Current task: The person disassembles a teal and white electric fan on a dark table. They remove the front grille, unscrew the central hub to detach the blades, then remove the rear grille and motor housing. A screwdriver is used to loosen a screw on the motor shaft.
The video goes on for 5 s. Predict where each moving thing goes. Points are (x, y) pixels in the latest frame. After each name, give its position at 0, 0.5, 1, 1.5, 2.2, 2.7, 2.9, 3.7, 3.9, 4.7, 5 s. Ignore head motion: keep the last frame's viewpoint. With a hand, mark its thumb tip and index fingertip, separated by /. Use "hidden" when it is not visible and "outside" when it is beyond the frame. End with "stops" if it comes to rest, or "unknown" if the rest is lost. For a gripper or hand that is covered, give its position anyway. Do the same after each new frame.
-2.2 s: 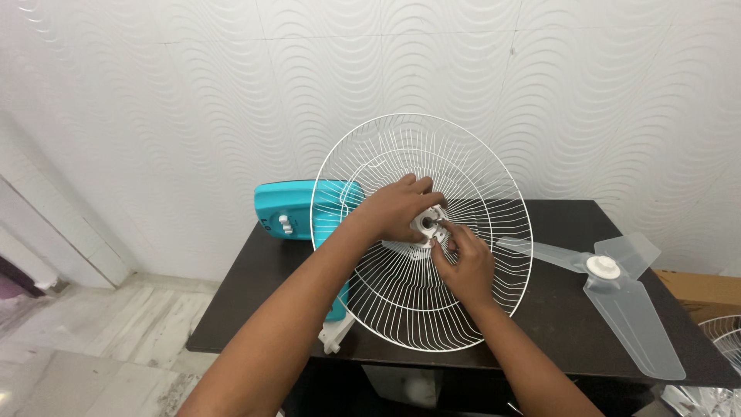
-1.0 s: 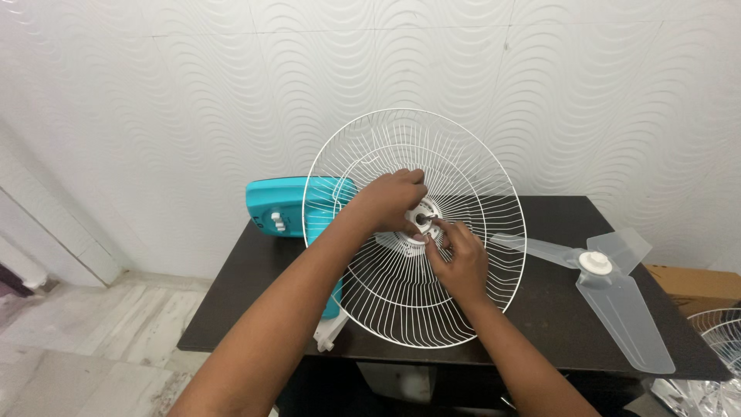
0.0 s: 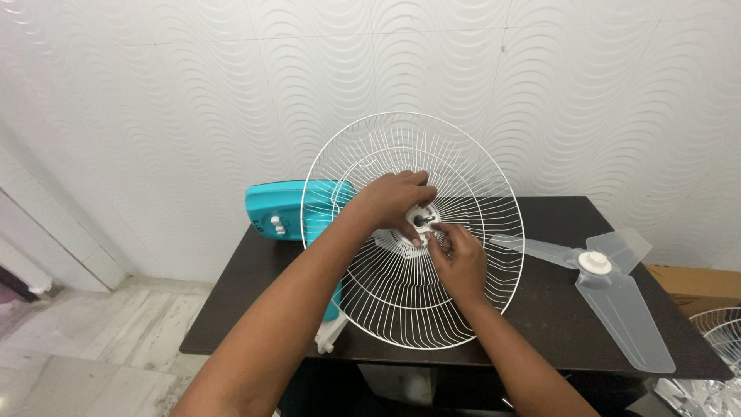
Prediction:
left hand: (412, 245)/(427, 202) (405, 240)/(407, 205) (410, 240)/(423, 210) (401, 230)/(425, 211) (414, 245)/(406, 206) (338, 215)/(288, 172) (325, 235)/(303, 204) (321, 234)/(308, 205) (322, 237)/(308, 206) (321, 238)/(312, 209) (328, 244)/(319, 215)
right hand: (428, 236)/(433, 229) (437, 232)/(442, 231) (431, 238)/(435, 226) (424, 237)/(433, 229) (427, 235)/(433, 228) (416, 243)/(436, 216) (412, 242)/(432, 216) (398, 240)/(421, 209) (403, 236)/(415, 207) (403, 234)/(422, 212) (416, 240)/(432, 219)

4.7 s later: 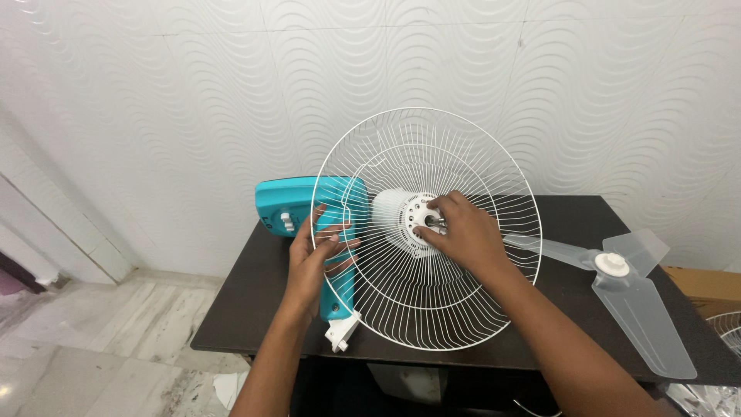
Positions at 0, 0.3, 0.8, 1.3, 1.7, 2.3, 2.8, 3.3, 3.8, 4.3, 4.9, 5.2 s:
white wire fan grille: (426, 227) (436, 233) (445, 237) (445, 237) (447, 237) (445, 237) (445, 236) (447, 235) (444, 236) (440, 237) (455, 264) (448, 266)
white plastic lock nut: (432, 220) (442, 227) (452, 233) (449, 232) (453, 231) (454, 233) (449, 230) (455, 229) (453, 229) (448, 229) (455, 257) (451, 258)
left hand: (333, 235)/(324, 206) (341, 241)/(330, 212) (352, 244)/(341, 209) (354, 244)/(340, 212) (356, 245)/(343, 212) (355, 245)/(343, 213) (358, 241)/(344, 210) (319, 220)/(347, 209) (418, 269)/(431, 209) (416, 271)/(447, 200) (422, 169)/(421, 135) (419, 188)/(408, 148)
right hand: (415, 233)/(434, 210) (429, 239)/(445, 218) (444, 253)/(443, 222) (447, 252)/(437, 223) (435, 243)/(462, 227) (443, 245)/(451, 213) (443, 245)/(439, 237) (443, 242)/(460, 219) (440, 239)/(444, 218) (445, 246)/(436, 231) (449, 270)/(432, 259) (441, 275)/(431, 251)

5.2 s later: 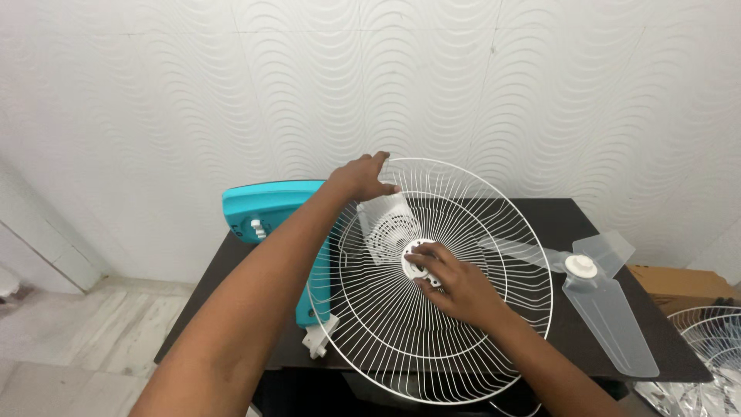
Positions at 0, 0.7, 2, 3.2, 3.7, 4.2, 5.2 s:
white wire fan grille: (428, 272) (427, 273) (430, 270) (469, 245) (547, 233) (582, 244) (554, 257)
translucent three-blade propeller: (581, 268) (581, 268) (586, 260) (661, 201) (616, 230) (569, 232) (542, 249)
left hand: (397, 194)/(386, 154) (371, 189)/(365, 156) (331, 204)/(334, 186) (346, 186)/(342, 174) (429, 212)/(422, 200) (482, 256)/(466, 244) (411, 216)/(403, 210)
right hand: (419, 284)/(409, 259) (427, 279)/(427, 252) (568, 278)/(595, 245) (623, 219)/(675, 185) (590, 250)/(616, 206) (552, 251)/(562, 208) (505, 247)/(529, 220)

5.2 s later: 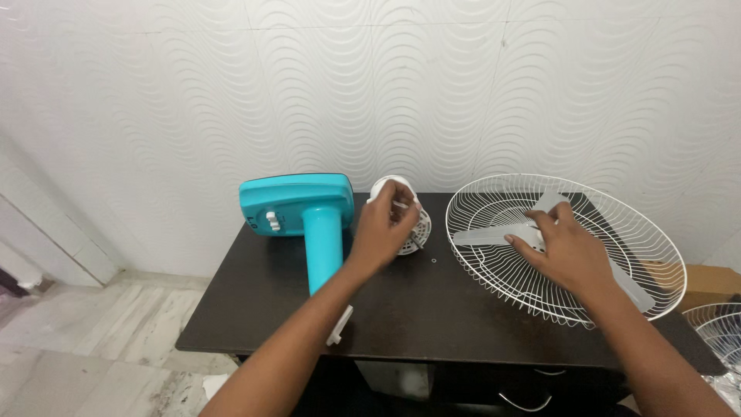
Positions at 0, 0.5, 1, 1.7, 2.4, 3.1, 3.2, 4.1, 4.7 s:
teal fan base: (316, 220) (316, 220) (315, 214) (332, 159) (513, 174) (526, 194) stops
white fan motor: (401, 214) (401, 214) (401, 214) (401, 214) (403, 219) (398, 218) (398, 219) (379, 226) (378, 227)
left hand: (416, 206)/(409, 201) (371, 211)/(371, 188) (338, 233)/(304, 218) (361, 201)/(321, 175) (422, 201)/(411, 174) (409, 227)/(396, 189) (409, 227)/(393, 190) (385, 226)/(373, 201) (382, 232)/(360, 207)
right hand: (509, 238)/(533, 213) (418, 260)/(419, 231) (406, 254)/(415, 235) (411, 228)/(409, 215) (538, 236)/(560, 213) (534, 256)/(560, 246) (536, 259)/(565, 249) (425, 261)/(421, 238) (377, 270)/(417, 222)

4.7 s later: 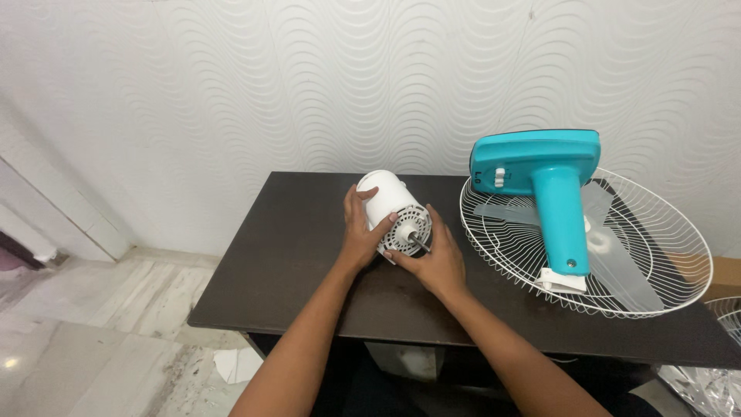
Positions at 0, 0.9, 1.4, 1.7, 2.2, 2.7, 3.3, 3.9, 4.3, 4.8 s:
left hand: (395, 216)/(373, 190) (380, 206)/(356, 177) (397, 250)/(383, 188) (390, 242)/(378, 184) (389, 244)/(378, 184) (389, 248)/(381, 187) (394, 246)/(386, 186) stops
right hand: (389, 255)/(431, 206) (408, 247)/(422, 204) (414, 243)/(432, 204) (435, 240)/(437, 224) (441, 245)/(435, 235) (442, 243)/(435, 235) (444, 241)/(441, 239) (443, 243)/(442, 238) (443, 243)/(442, 238) (443, 239)/(444, 248)

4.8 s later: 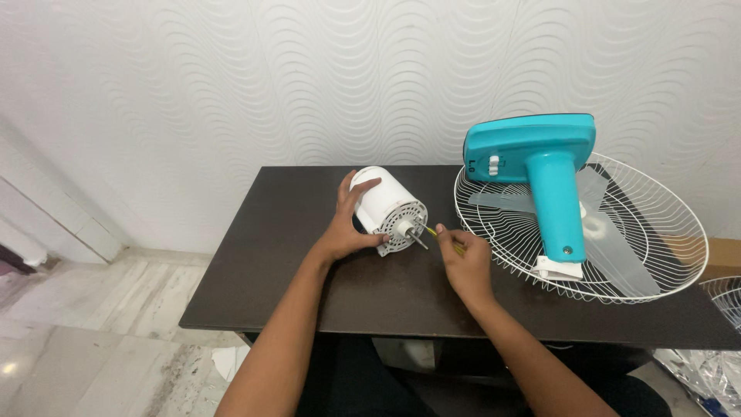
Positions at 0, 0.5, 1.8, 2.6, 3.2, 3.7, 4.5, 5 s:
right hand: (436, 229)/(437, 238) (428, 241)/(433, 239) (428, 250)/(431, 236) stops

